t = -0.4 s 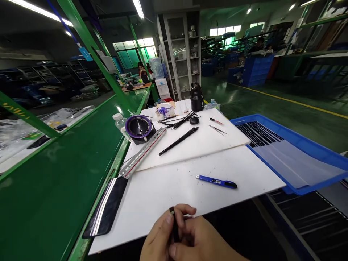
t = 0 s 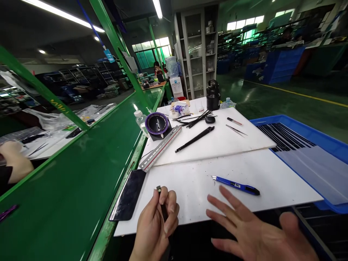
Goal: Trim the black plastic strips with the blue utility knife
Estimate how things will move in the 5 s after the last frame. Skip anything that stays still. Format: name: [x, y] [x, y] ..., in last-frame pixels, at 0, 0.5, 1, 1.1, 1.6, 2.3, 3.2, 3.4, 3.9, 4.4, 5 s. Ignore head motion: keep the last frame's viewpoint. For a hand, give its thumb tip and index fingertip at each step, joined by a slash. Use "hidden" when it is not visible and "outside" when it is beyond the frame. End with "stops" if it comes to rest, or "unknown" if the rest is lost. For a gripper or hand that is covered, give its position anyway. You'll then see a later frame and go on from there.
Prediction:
blue utility knife: [236, 186] [236, 186] [236, 186] [236, 186] [236, 186] [236, 186] [227, 228] [223, 222] [223, 220] [220, 226] [228, 235]
black plastic strip: [162, 209] [171, 201] [172, 200] [173, 201] [174, 202] [179, 200] [195, 239] [194, 234] stops
left hand: [160, 187]/[164, 204] [171, 187]/[170, 202] [173, 186]/[172, 200] [174, 187]/[173, 201] [176, 188]/[175, 202] [179, 189]/[182, 201] [195, 221]/[207, 235] [195, 219]/[207, 231] [195, 219]/[204, 235] [198, 220]/[205, 236] [198, 219]/[204, 234]
right hand: [287, 208]/[218, 190] [282, 179]/[224, 170] [279, 180]/[236, 185] [280, 180]/[227, 178] [267, 182]/[221, 173] [228, 199]/[218, 197] [230, 230]/[225, 219] [230, 224]/[220, 206] [230, 232]/[213, 207] [230, 239]/[211, 216] [226, 237]/[238, 250]

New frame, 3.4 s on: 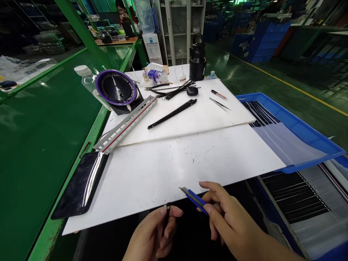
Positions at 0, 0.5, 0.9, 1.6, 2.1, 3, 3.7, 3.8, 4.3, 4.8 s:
blue utility knife: [198, 202] [198, 201] [195, 206] [202, 211] [205, 213] [191, 206] stops
black plastic strip: [166, 220] [166, 218] [167, 219] [169, 217] [168, 219] [172, 212] stops
left hand: [168, 204]/[181, 213] [168, 204]/[177, 218] [171, 204]/[179, 218] [172, 202]/[178, 216] [173, 203]/[177, 221] [174, 200]/[173, 222] [174, 199]/[172, 223] [174, 199]/[172, 223] [178, 199]/[173, 221] [179, 199]/[173, 220]
right hand: [206, 205]/[196, 187] [205, 213]/[188, 190] [204, 218]/[185, 199] [201, 215]/[211, 226] [194, 214]/[211, 228] [192, 202]/[207, 226] [191, 201]/[207, 225] [191, 201]/[205, 225] [192, 201]/[203, 228] [192, 201]/[210, 228]

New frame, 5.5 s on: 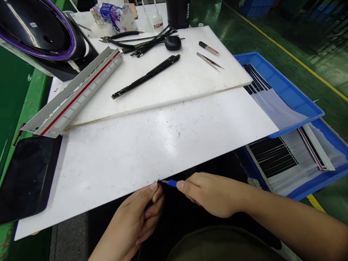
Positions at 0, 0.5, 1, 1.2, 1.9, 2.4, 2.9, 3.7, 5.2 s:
blue utility knife: [176, 185] [175, 184] [175, 184] [175, 184] [175, 185] [175, 186] [175, 185] [175, 186] [191, 180]
black plastic strip: [153, 196] [153, 197] [153, 198] [152, 198] [153, 197] [153, 196] [153, 196] [153, 198] [154, 205]
left hand: [159, 181]/[156, 203] [159, 180]/[156, 203] [158, 181]/[155, 204] [158, 180]/[153, 205] [160, 180]/[155, 205] [160, 180]/[154, 205] [160, 180]/[155, 205] [158, 181]/[154, 206] [156, 188]/[163, 205]
right hand: [177, 181]/[196, 205] [176, 182]/[197, 205] [177, 182]/[191, 206] [178, 182]/[189, 206] [178, 182]/[188, 206] [179, 184]/[189, 209] [179, 183]/[189, 209] [177, 183]/[191, 209] [191, 182]/[198, 203]

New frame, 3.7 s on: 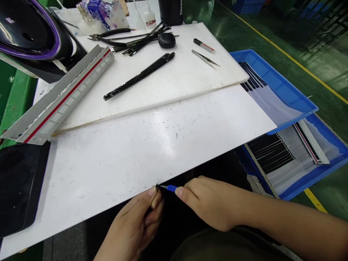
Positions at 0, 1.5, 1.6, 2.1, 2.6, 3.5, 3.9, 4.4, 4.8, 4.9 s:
blue utility knife: [175, 189] [192, 183] [193, 186] [179, 193] [175, 192] stops
black plastic strip: [152, 203] [154, 211] [151, 216] [148, 215] [150, 206] [153, 203] stops
left hand: [157, 185]/[154, 211] [156, 193]/[163, 210] [153, 194]/[165, 205] [154, 193]/[157, 215] [156, 187]/[163, 206] [158, 187]/[158, 209] [161, 187]/[158, 209] [161, 189]/[155, 213] [164, 189]/[157, 208] [163, 189]/[156, 209]
right hand: [177, 187]/[193, 212] [191, 185]/[200, 206] [192, 188]/[200, 204] [184, 191]/[182, 209] [180, 189]/[188, 211] [180, 190]/[192, 210] [180, 190]/[189, 207] [180, 191]/[188, 204] [181, 192]/[187, 205] [181, 192]/[186, 207]

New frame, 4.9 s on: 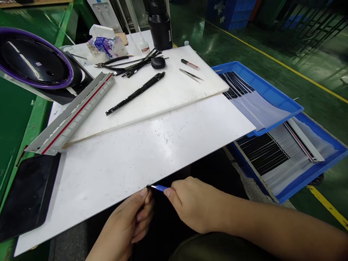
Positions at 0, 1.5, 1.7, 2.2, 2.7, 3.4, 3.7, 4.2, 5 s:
right hand: [168, 189]/[175, 204] [168, 188]/[176, 202] [168, 189]/[177, 201] [168, 188]/[175, 203] [166, 188]/[177, 199] [168, 188]/[176, 199] [168, 188]/[177, 198] [167, 189]/[175, 203] [168, 190]/[177, 203]

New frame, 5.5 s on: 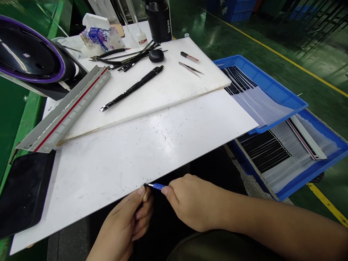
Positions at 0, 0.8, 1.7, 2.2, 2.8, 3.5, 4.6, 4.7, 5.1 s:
left hand: [149, 185]/[146, 203] [148, 188]/[144, 206] [150, 193]/[151, 207] [145, 188]/[147, 203] stops
right hand: [165, 189]/[174, 205] [164, 185]/[175, 201] [168, 181]/[178, 200] [169, 191]/[176, 204] [166, 193]/[173, 204] stops

